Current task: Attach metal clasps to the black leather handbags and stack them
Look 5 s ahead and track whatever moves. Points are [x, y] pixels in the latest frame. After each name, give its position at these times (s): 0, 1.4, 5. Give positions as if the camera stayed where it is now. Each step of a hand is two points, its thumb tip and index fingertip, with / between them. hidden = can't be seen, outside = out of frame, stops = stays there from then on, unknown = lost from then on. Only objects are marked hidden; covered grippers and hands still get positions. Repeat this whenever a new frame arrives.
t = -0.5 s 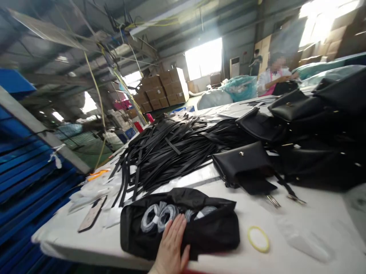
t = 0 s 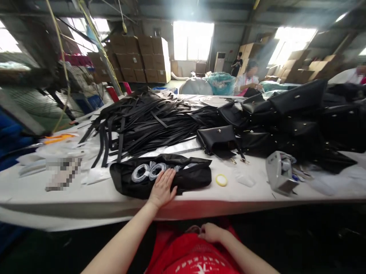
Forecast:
black leather handbag: [217, 140] [232, 112] [228, 116]
left hand: [175, 185]/[176, 170] [174, 182]/[175, 168] [143, 176]/[134, 172]
right hand: [201, 240]/[201, 242] [230, 109]/[236, 109] [219, 184]/[220, 173]

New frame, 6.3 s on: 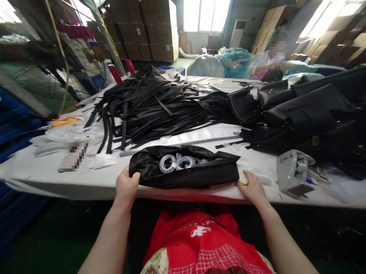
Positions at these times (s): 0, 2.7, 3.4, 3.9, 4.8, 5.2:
black fabric bag of coiled straps: [183, 167] [53, 128] [57, 129] stops
yellow tape roll: [244, 178] hidden [241, 179] [205, 173] [181, 175] [182, 176]
left hand: [138, 174]/[139, 167] [78, 137]/[63, 132] [164, 179]/[159, 167] [192, 187]/[192, 175] [185, 184]/[184, 174] [206, 170]/[203, 161]

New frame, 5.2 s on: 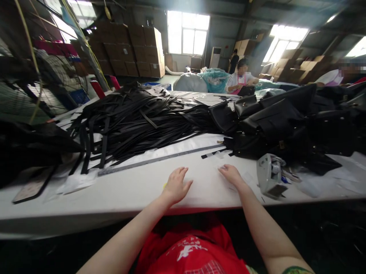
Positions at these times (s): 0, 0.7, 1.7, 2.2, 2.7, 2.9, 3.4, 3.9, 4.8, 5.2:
clear plastic sleeve: [247, 177] [207, 188] outside outside outside outside outside outside outside outside
black strap in plastic sleeve: [163, 158] [163, 158] [163, 158] [163, 158] [163, 158] [163, 158] [163, 158] [159, 165] [142, 178] [142, 178]
left hand: [192, 181]/[189, 171] [203, 183]/[198, 180] unknown
right hand: [219, 169]/[221, 170] [187, 208]/[184, 211] [105, 203]/[99, 215] outside unknown

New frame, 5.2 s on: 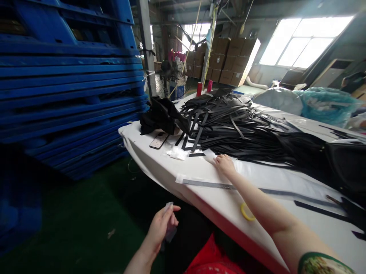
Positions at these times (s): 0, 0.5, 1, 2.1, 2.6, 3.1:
clear plastic sleeve: [170, 225] [196, 173] hidden [199, 190] [175, 212] [103, 258]
left hand: [174, 205]/[179, 209] [203, 170]/[202, 172] [207, 171]/[206, 173] [206, 159]/[203, 164] unknown
right hand: [214, 160]/[215, 163] [218, 172]/[216, 171] [216, 176]/[218, 175] [225, 167]/[226, 162] [213, 212]/[213, 206] [185, 236]/[181, 220]

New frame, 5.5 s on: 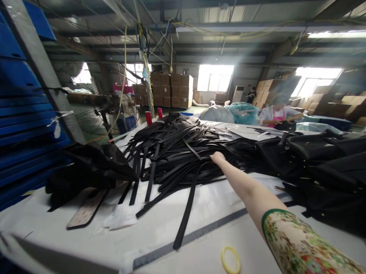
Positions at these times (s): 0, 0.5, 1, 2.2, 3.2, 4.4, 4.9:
clear plastic sleeve: hidden hidden [187, 249] outside outside outside outside
long black leather straps: [196, 179] [192, 188] [191, 193] [162, 263] outside outside outside
right hand: [208, 157]/[212, 159] [220, 156]/[222, 153] [209, 164]/[211, 165] outside outside outside outside

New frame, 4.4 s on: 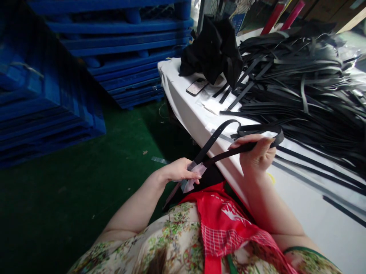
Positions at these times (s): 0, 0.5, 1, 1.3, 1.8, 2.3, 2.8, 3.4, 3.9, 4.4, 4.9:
clear plastic sleeve: [194, 175] [196, 172] [194, 180] [186, 186] [180, 184] [187, 179] [178, 181] [183, 179] [190, 172] [200, 163] [208, 166]
long black leather straps: [254, 135] [242, 133] [229, 128] [224, 132] [229, 140] [232, 134] [229, 131] [231, 131] [226, 137] [225, 132] [227, 140]
left hand: [202, 178]/[199, 179] [204, 176]/[203, 178] [207, 177]/[207, 181] [208, 170]/[207, 177] [208, 167]/[203, 173] [213, 171]/[202, 176] [205, 167]/[200, 174] [210, 168]/[204, 174] [213, 164]/[206, 166] [211, 159]/[206, 166] [212, 169]/[206, 175]
right hand: [270, 137]/[240, 143] [232, 145]/[215, 151] [212, 141]/[207, 146] [203, 145]/[201, 157] [208, 140]/[204, 145] [210, 135]/[205, 140] [224, 125]/[218, 128] [218, 129]/[217, 138] [223, 126]/[220, 132] unknown

